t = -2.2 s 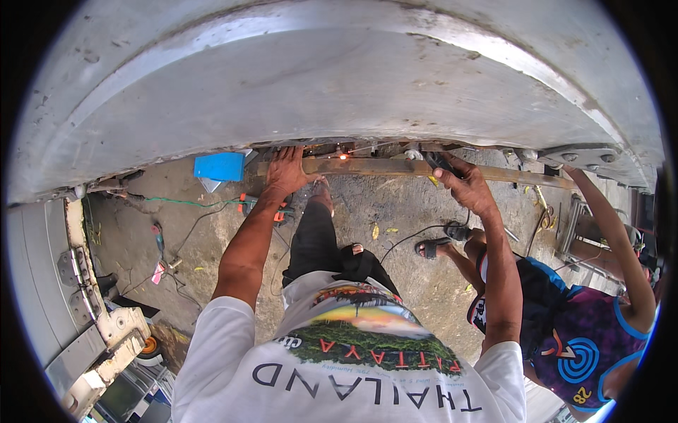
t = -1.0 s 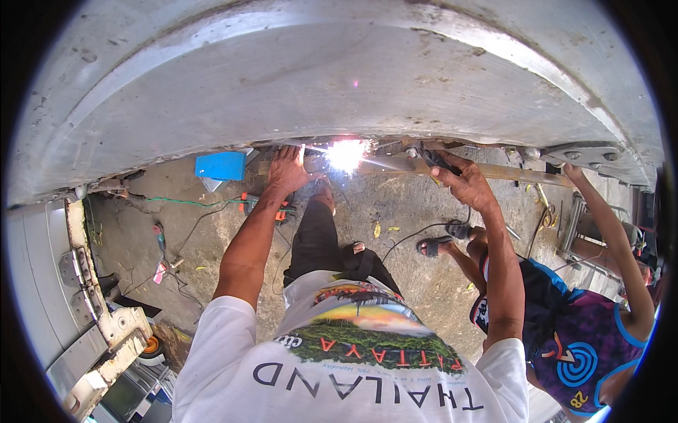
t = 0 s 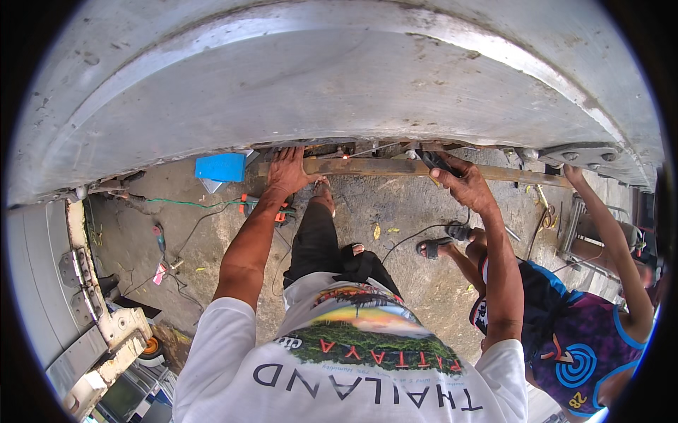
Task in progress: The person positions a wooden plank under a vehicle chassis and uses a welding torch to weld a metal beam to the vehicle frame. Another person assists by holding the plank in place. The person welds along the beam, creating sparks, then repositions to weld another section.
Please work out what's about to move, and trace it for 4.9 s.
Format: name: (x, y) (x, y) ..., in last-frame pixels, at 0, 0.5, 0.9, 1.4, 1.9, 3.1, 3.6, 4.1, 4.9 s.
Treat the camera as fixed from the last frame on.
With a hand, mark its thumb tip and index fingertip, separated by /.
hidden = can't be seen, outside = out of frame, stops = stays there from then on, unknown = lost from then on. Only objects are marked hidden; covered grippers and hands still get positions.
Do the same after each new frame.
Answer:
black welding electrode holder: (434, 161) (435, 161) (438, 160) (435, 161) (469, 220) (440, 303) (445, 314) (433, 301) (440, 290)
right hand: (430, 172)/(439, 155) (430, 172)/(438, 154) (433, 168)/(439, 153) (432, 173)/(439, 156) (466, 245)/(473, 219) (427, 313)/(443, 304) (427, 325)/(450, 316) (432, 319)/(438, 307) (435, 302)/(443, 295)

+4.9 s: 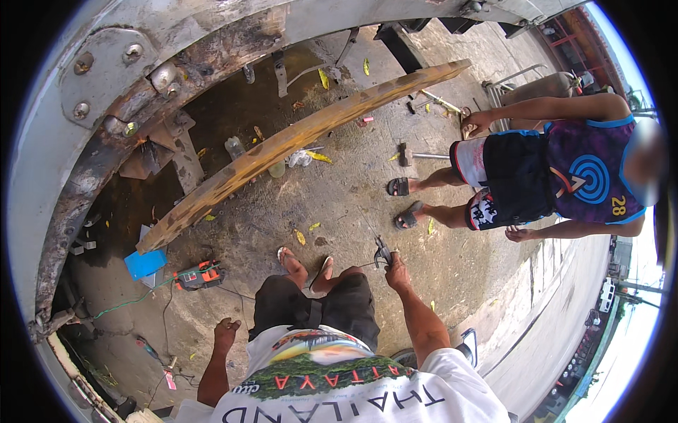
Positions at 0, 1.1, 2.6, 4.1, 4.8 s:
black welding electrode holder: (383, 254) (326, 230) (333, 207) (247, 205) (256, 190)
left hand: (239, 324)/(231, 321) (274, 306)/(266, 307) (429, 255)/(428, 259) (325, 209)/(321, 216) (299, 218)/(288, 225)
right hand: (386, 268)/(390, 257) (341, 238)/(336, 224) (350, 208)/(333, 203) (253, 201)/(251, 207) (261, 189)/(260, 196)

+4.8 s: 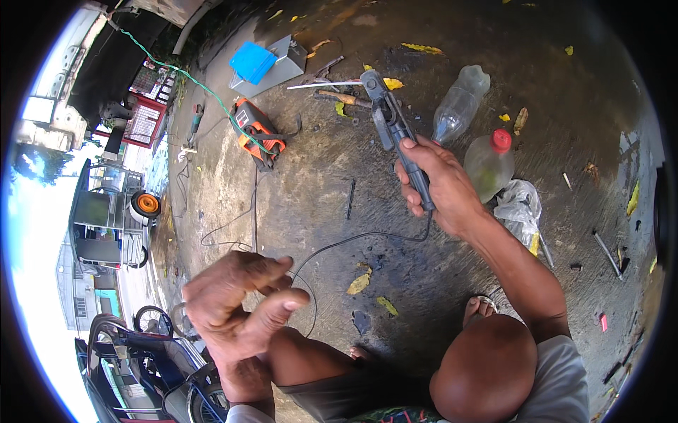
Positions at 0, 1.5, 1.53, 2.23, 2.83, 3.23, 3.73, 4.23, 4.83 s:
black welding electrode holder: (396, 129) (314, 153) (311, 149) (313, 166) (294, 127) (289, 92) (293, 88) (288, 87) (275, 81)
left hand: (312, 300)/(279, 263) outside outside outside/(167, 3) outside unknown
right hand: (403, 141)/(391, 151) (338, 182)/(338, 161) (336, 181)/(337, 161) (346, 187)/(343, 163) (340, 147)/(334, 126) (342, 118)/(327, 90) (339, 116)/(333, 91) (334, 111)/(333, 97) (321, 111)/(332, 105)

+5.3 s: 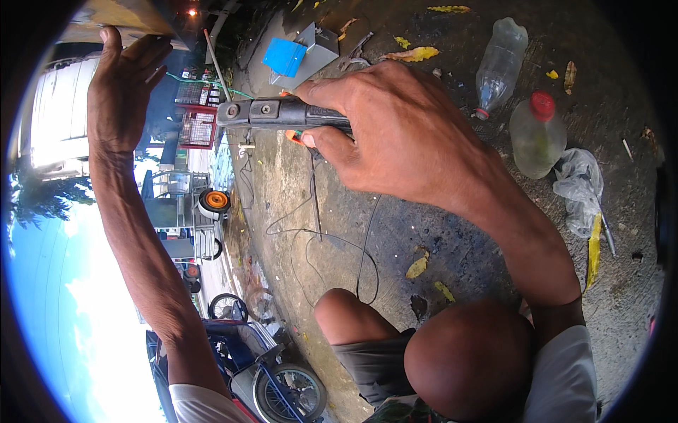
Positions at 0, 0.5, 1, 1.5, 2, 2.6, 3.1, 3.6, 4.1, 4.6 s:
black welding electrode holder: (278, 113) (272, 102) (276, 94) (281, 88) (295, 95) (291, 82) (311, 104) (291, 90) (325, 144) (319, 129)
right hand: (325, 133)/(333, 112) (327, 119)/(335, 103) (341, 103)/(344, 95) (344, 95)/(347, 85) (361, 102)/(363, 92) (355, 90)/(337, 62) (368, 112)/(348, 84) (353, 93)/(330, 66) (389, 149)/(377, 117) (370, 145)/(358, 106)

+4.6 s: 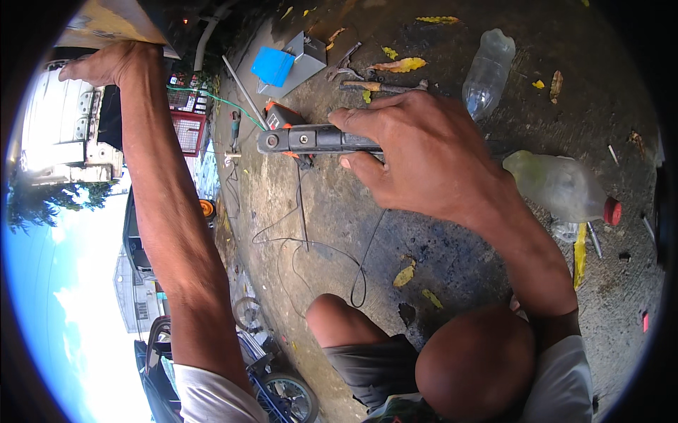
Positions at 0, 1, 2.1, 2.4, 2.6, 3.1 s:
black welding electrode holder: (315, 140) (278, 91) (292, 94) (284, 88) (281, 85) (273, 84)
left hand: (69, 132)/(56, 89) (68, 56)/(96, 11) (76, 54)/(100, 11) (79, 52)/(102, 10) (79, 53)/(101, 12) (72, 58)/(93, 14)
right hand: (364, 157)/(354, 117) (350, 94)/(350, 82) (352, 105)/(336, 71) (348, 95)/(345, 78) (349, 87)/(371, 96) (333, 95)/(323, 62)

